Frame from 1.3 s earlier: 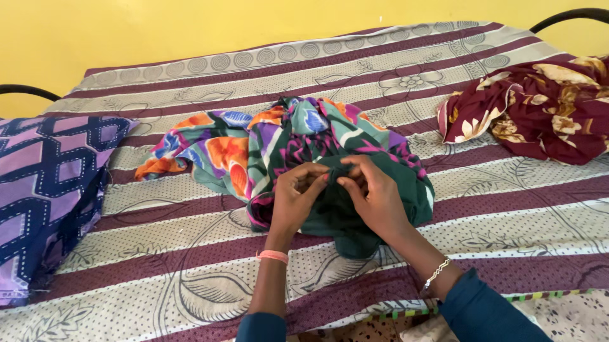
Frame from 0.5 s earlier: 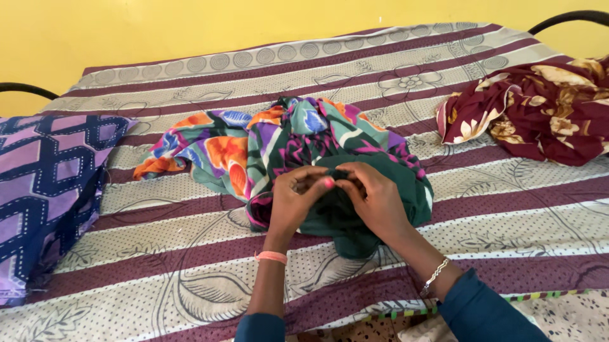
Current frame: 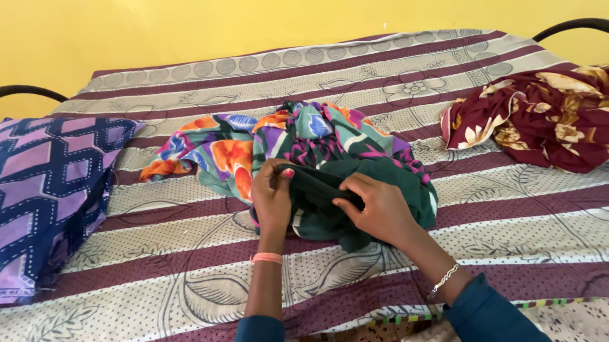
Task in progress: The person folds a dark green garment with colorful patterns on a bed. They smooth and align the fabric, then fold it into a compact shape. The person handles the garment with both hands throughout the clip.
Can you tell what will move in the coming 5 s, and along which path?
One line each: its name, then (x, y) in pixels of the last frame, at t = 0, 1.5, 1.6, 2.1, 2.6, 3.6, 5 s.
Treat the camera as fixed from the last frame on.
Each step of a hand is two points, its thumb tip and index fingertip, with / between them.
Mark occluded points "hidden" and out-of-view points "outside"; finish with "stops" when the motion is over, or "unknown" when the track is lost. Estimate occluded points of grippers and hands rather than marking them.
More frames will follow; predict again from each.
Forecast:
left hand: (292, 170)/(290, 166) (231, 177)/(233, 172) (233, 177)/(233, 171) (259, 166)/(270, 177) (326, 198)/(324, 185) (236, 176)/(234, 174) (263, 191)/(267, 179)
right hand: (335, 203)/(344, 190) (335, 189)/(340, 182) (335, 187)/(343, 181) (340, 186)/(340, 184) (334, 195)/(341, 181) (337, 199)/(335, 187) (430, 137)/(424, 158)

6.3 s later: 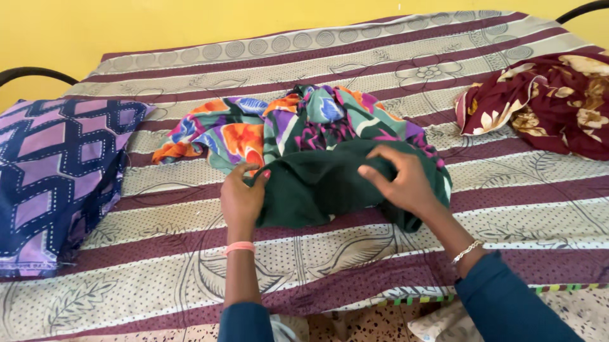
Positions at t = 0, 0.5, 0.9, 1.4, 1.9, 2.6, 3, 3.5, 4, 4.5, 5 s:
left hand: (267, 175)/(254, 166) (318, 163)/(312, 146) (347, 176)/(352, 161) (338, 169)/(342, 165) (344, 189)/(339, 172) (349, 179)/(345, 169) (349, 187)/(353, 169) (343, 188)/(355, 169) (345, 191)/(353, 171) (341, 183)/(351, 159) (332, 182)/(336, 178)
right hand: (360, 171)/(370, 160) (378, 150)/(392, 148) (357, 173)/(359, 169) (363, 173)/(367, 164) (372, 175)/(381, 166) (370, 171)/(376, 166) (364, 178)/(364, 171) (352, 194)/(362, 183) (354, 192)/(362, 189) (358, 172)/(360, 167) (344, 204)/(346, 184)

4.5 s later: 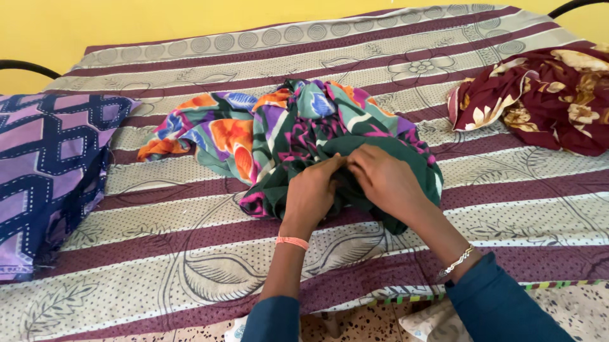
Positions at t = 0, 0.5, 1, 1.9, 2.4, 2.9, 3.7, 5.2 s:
left hand: (335, 180)/(345, 155) (325, 179)/(329, 175) (301, 168)/(301, 161) (333, 170)/(320, 135) (269, 157)/(269, 153) (247, 161)/(241, 160) (336, 180)/(330, 140) (280, 173)/(272, 163)
right hand: (352, 169)/(354, 163) (337, 202)/(339, 181) (369, 167)/(364, 157) (356, 158)/(357, 157) (351, 180)/(353, 163) (343, 201)/(353, 178) (347, 168)/(358, 171) (372, 153)/(389, 155)

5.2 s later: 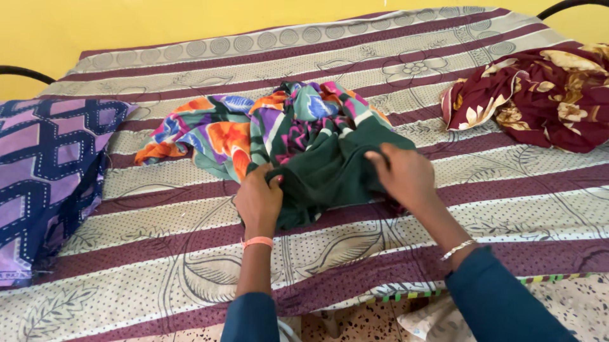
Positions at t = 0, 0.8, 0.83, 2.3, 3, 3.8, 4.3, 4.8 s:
dark green garment with colorful patterns: (306, 155) (302, 152) (302, 152) (298, 155) (297, 143) (286, 166) (287, 150) (295, 164)
left hand: (277, 175)/(269, 164) (279, 181)/(288, 164) (271, 180)/(280, 164) (269, 184)/(258, 157) (264, 166)/(228, 151) (241, 136)/(248, 138) (213, 89)/(226, 91) (195, 71)/(197, 89)
right hand: (367, 153)/(384, 155) (354, 182)/(369, 168) (361, 178)/(375, 167) (352, 180)/(364, 153) (351, 137)/(349, 111) (334, 147)/(326, 129) (346, 100)/(339, 83) (353, 65)/(358, 57)

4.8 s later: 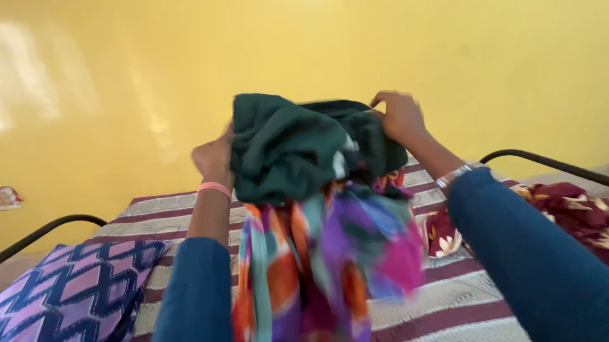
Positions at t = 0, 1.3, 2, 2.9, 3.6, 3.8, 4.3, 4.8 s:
dark green garment with colorful patterns: (319, 204) (314, 159) (325, 154) stops
left hand: (231, 120)/(230, 134) (319, 188)/(312, 194) (357, 207)/(339, 194) (346, 203)/(346, 202) (339, 198)/(339, 199) (337, 191)/(337, 191) (351, 199)/(352, 195) (345, 201)/(347, 196)
right hand: (374, 113)/(378, 107) (324, 243)/(322, 217) (360, 209)/(360, 202) (357, 209)/(363, 200) (359, 211)/(364, 202) (356, 213)/(356, 205) (361, 208)/(363, 201) (353, 208)/(359, 196)

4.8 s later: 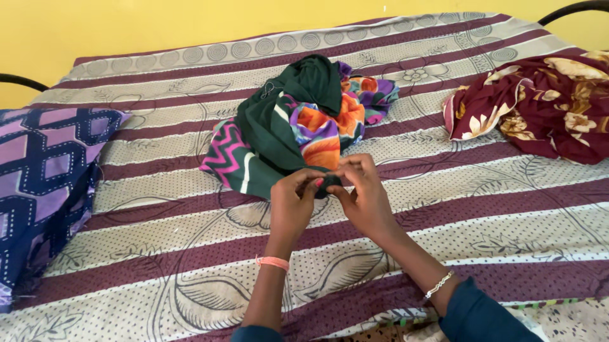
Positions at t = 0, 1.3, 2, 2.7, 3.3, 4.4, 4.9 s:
left hand: (321, 179)/(323, 173) (291, 167)/(280, 157) (279, 173)/(280, 168) (303, 177)/(305, 173) (328, 184)/(324, 172) (303, 179)/(297, 162) (292, 170)/(281, 153)
right hand: (330, 187)/(336, 172) (351, 172)/(357, 171) (365, 159)/(371, 157) (333, 189)/(339, 162) (334, 194)/(343, 186) (334, 194)/(340, 190) (332, 198)/(341, 194)

